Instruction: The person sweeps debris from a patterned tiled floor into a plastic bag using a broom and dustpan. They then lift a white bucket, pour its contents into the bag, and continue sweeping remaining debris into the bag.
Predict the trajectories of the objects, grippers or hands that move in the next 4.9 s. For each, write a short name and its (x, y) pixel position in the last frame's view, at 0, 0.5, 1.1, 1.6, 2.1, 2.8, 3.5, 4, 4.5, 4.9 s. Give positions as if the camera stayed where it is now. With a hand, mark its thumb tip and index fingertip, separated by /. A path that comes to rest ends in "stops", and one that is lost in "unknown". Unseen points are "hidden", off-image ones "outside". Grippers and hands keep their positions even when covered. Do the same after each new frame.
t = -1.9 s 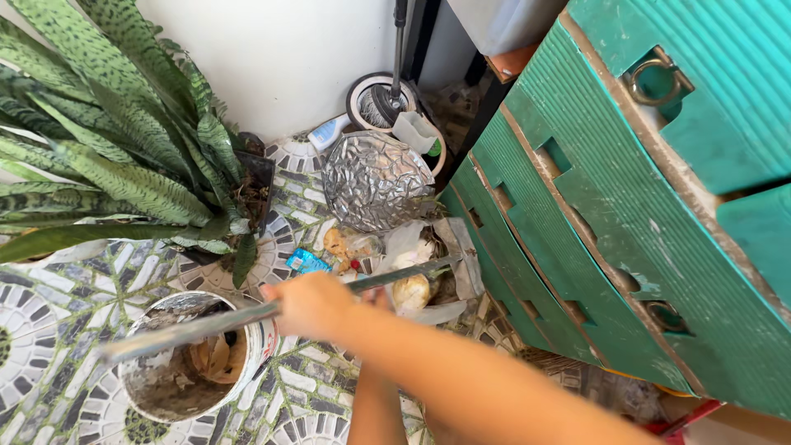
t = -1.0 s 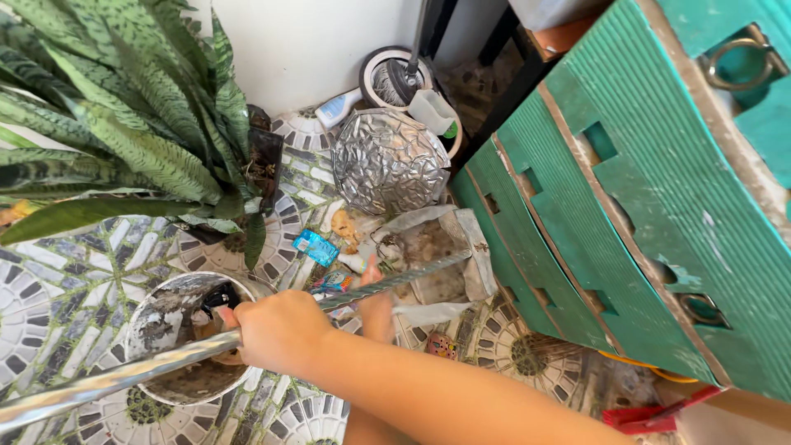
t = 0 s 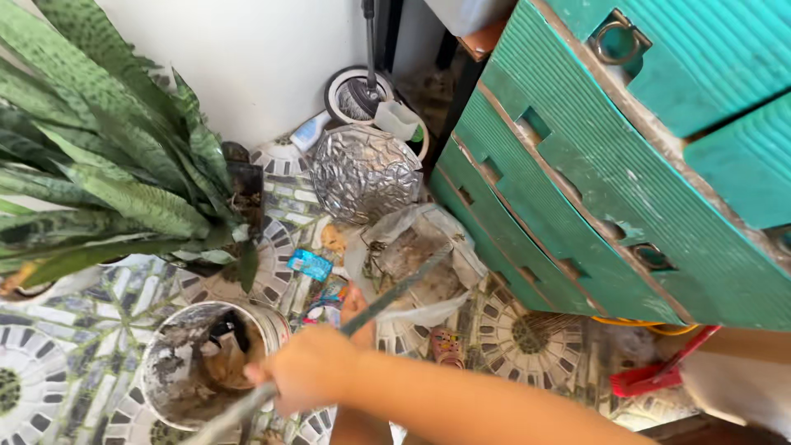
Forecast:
long-handled metal dustpan: (423, 266) (468, 250) (608, 283) (598, 360) (427, 386) (388, 341) (409, 351) (407, 351) (407, 341) (420, 345)
clear plastic trash bag: (408, 262) (401, 272) (436, 250) (437, 257) (441, 256) (436, 261) (448, 263) (445, 261) (439, 259) (435, 265)
blue floral Downy pouch: (324, 307) (324, 307) (324, 307) (324, 307) (324, 307) (324, 307) (324, 307) (324, 307) (427, 323) (457, 326)
left hand: (368, 299)/(361, 295) (354, 289)/(363, 296) (376, 235)/(378, 243) (377, 245)/(379, 248) (394, 254)/(392, 262) (378, 261)/(374, 267) (380, 253)/(381, 259) (384, 258)/(385, 263) (376, 267)/(373, 271) (359, 279)/(360, 278)
right hand: (283, 405)/(263, 391) (398, 180)/(422, 188) (643, 113)/(660, 163) (611, 226)/(616, 278) (435, 340)/(436, 366) (363, 371)/(368, 358) (352, 399)/(364, 382) (355, 393)/(367, 368) (357, 375)/(367, 359) (363, 385)/(366, 362)

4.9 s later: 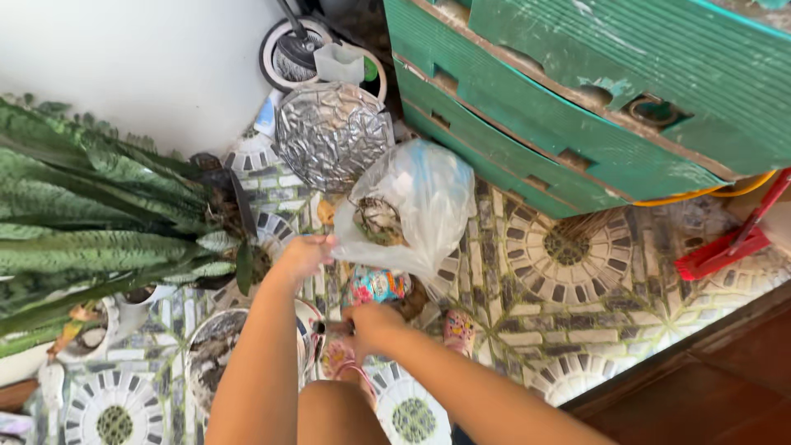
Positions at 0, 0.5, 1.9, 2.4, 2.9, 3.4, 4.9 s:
long-handled metal dustpan: (405, 299) (422, 311) (435, 326) (516, 358) (473, 239) (386, 221) (390, 222)
clear plastic trash bag: (410, 210) (413, 208) (408, 215) (407, 214) (380, 221) (378, 249) (347, 250)
blue floral Downy pouch: (377, 287) (418, 300) (408, 341) (487, 419) (433, 292) (309, 269) (184, 356)
left hand: (332, 250)/(336, 248) (339, 243)/(345, 246) (364, 235)/(366, 236) (372, 275)/(368, 268) (365, 288)/(359, 286) (339, 245)/(340, 246) (351, 306)/(343, 301)
right hand: (353, 355)/(353, 332) (363, 355)/(360, 336) (468, 354)/(472, 364) (732, 366)/(743, 423) unknown

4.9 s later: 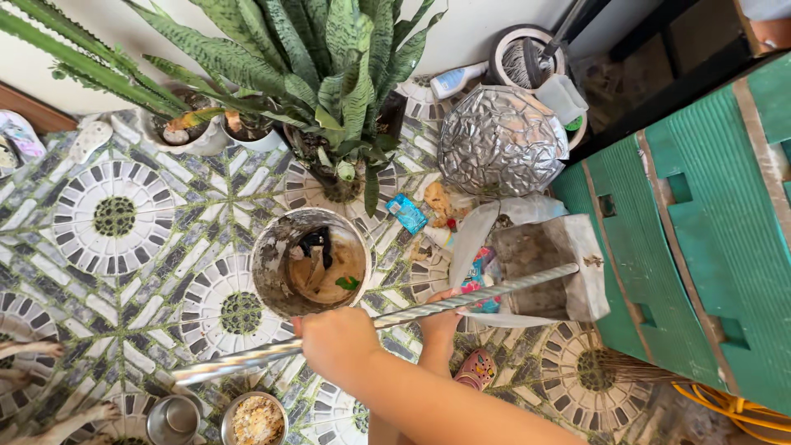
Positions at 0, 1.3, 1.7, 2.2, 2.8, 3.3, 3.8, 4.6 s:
long-handled metal dustpan: (548, 269) (669, 386) (711, 436) (632, 412) (603, 377) (584, 361) stops
clear plastic trash bag: (494, 260) (538, 264) (541, 270) (545, 273) (558, 274) (533, 269) (512, 249) (562, 272)
blue floral Downy pouch: (482, 282) (505, 285) (506, 291) (516, 293) (529, 299) (511, 293) (494, 274) (539, 267)
left hand: (459, 302)/(454, 293) (470, 263)/(469, 262) (467, 262)/(466, 262) (471, 259)/(469, 261) (480, 275)/(479, 278) (467, 275)/(470, 279) (467, 239)/(461, 251) (474, 248)/(469, 252)
right hand: (305, 331)/(310, 338) outside outside outside outside (551, 325)/(570, 329) (524, 275)/(536, 268) (664, 290)/(662, 291)

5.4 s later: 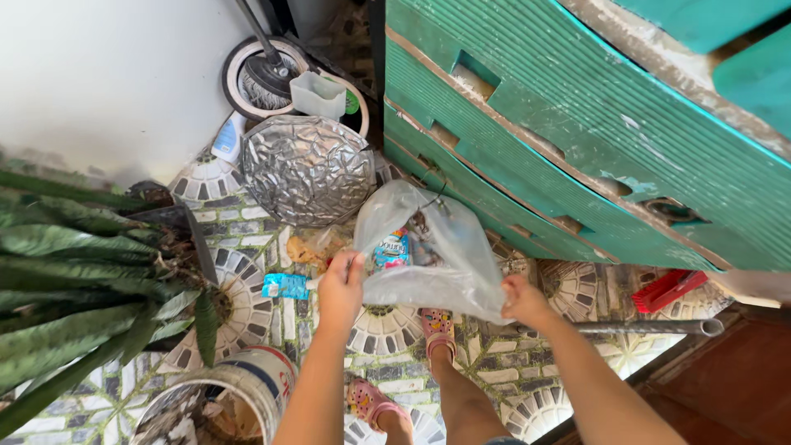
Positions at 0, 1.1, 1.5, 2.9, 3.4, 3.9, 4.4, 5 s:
clear plastic trash bag: (426, 253) (374, 226) (408, 234) (463, 240) (490, 239) (504, 223) stops
blue floral Downy pouch: (392, 251) (348, 222) (380, 234) (454, 229) hidden hidden hidden hidden
left hand: (360, 254)/(358, 255) (332, 203)/(336, 206) (366, 193)/(367, 196) (491, 175)/(487, 173) (538, 171)/(534, 169) (482, 185)/(503, 165) (462, 220)/(470, 216) (563, 290)/(563, 243)
right hand: (503, 313)/(503, 280) (423, 240)/(415, 223) (432, 289)/(426, 268) (438, 299)/(441, 301) (430, 268)/(430, 257) (494, 303)/(504, 286) (559, 279)/(563, 265) (638, 327)/(644, 286)

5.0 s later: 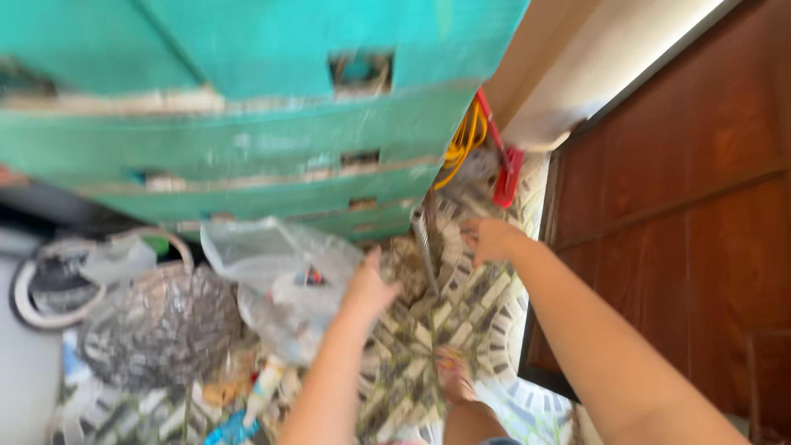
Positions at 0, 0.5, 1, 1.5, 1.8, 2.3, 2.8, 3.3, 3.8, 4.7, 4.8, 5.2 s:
long-handled metal dustpan: (408, 269) (397, 248) (398, 291) (409, 250) (417, 250) (382, 389) outside outside outside (283, 444) outside (287, 439)
brown stick broom with yellow band: (430, 210) (430, 210) (399, 176) (434, 185) (475, 224) (378, 359) (166, 440) (228, 415) (242, 424) (186, 379) (204, 381) (240, 379)
small blue wrapper: (231, 429) (231, 429) (231, 429) (231, 429) (231, 429) (231, 429) (231, 429) (231, 429) (285, 434) (254, 444) outside hidden
small white bottle with colorful label: (265, 386) (265, 386) (265, 386) (265, 386) (265, 386) (265, 386) (265, 386) (265, 386) (259, 386) (271, 431) (270, 434) (285, 432)
crumpled tan scrap: (225, 391) (225, 391) (225, 391) (225, 391) (225, 391) (225, 391) (225, 391) (225, 391) (225, 391) (225, 391) (225, 391) (261, 420)
left hand: (398, 283)/(374, 247) (392, 252)/(350, 241) (346, 270)/(327, 279) (403, 245)/(396, 253) (449, 260)/(443, 269) (373, 431)/outside outside outside outside outside stops
right hand: (478, 260)/(462, 224) (424, 135)/(420, 110) (378, 104)/(372, 84) (444, 163)/(430, 143) (515, 216)/(519, 210) (394, 332)/(388, 297) (250, 419)/(199, 404) (273, 378)/(255, 380) (280, 374)/(251, 380) (248, 348)/(221, 339) (266, 351)/(237, 343) (262, 321)/(252, 328)

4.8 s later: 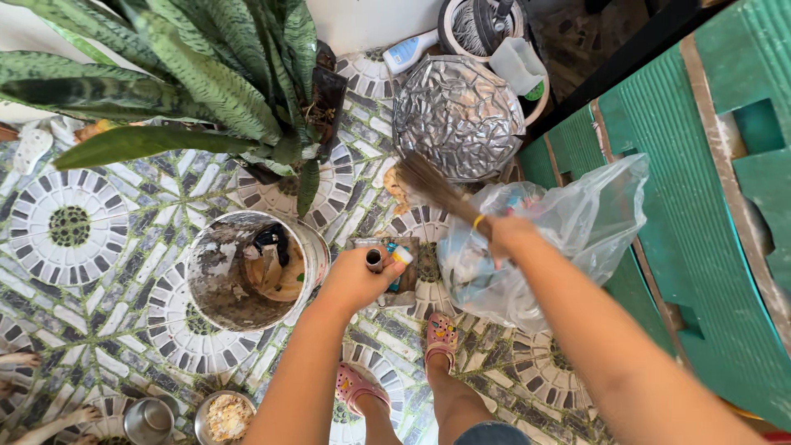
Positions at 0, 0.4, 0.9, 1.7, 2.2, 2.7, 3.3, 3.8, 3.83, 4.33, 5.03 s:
long-handled metal dustpan: (388, 269) (393, 272) (384, 274) (374, 295) (372, 299) (363, 303) (368, 326) (364, 328) (366, 330) (362, 340) (438, 381)
brown stick broom with yellow band: (447, 198) (469, 243) (427, 258) (429, 239) (442, 299) (421, 286) (443, 271) (442, 296) (444, 289) (419, 311) outside
small blue wrapper: (392, 250) hidden hidden hidden hidden (384, 279) (385, 294) (382, 296) (385, 297) (381, 305) (430, 290)
small white bottle with colorful label: (399, 257) (401, 268) (385, 272) (383, 302) (381, 306) (379, 309) (374, 325) (375, 328) (375, 328) (370, 326) (393, 303)
crumpled tan scrap: (395, 185) (385, 225) (380, 240) (371, 264) (367, 269) (363, 274) hidden hidden hidden hidden (396, 263)
left hand: (402, 266)/(386, 270) (399, 264)/(381, 267) (369, 262)/(362, 261) (355, 286)/(361, 280) (347, 305)/(351, 298) (351, 313)/(359, 305) (342, 298)/(334, 301) (345, 313)/(337, 315) (346, 314)/(338, 315) (349, 315)/(334, 327) (397, 320)/(377, 313)
right hand: (499, 262)/(489, 222) (545, 268)/(519, 245) (511, 304)/(472, 266) (490, 294)/(470, 261) (538, 326)/(493, 290) (483, 345)/(463, 298) (479, 339)/(480, 299) (508, 351)/(495, 307) (507, 345)/(497, 303) (487, 363)/(467, 312) outside

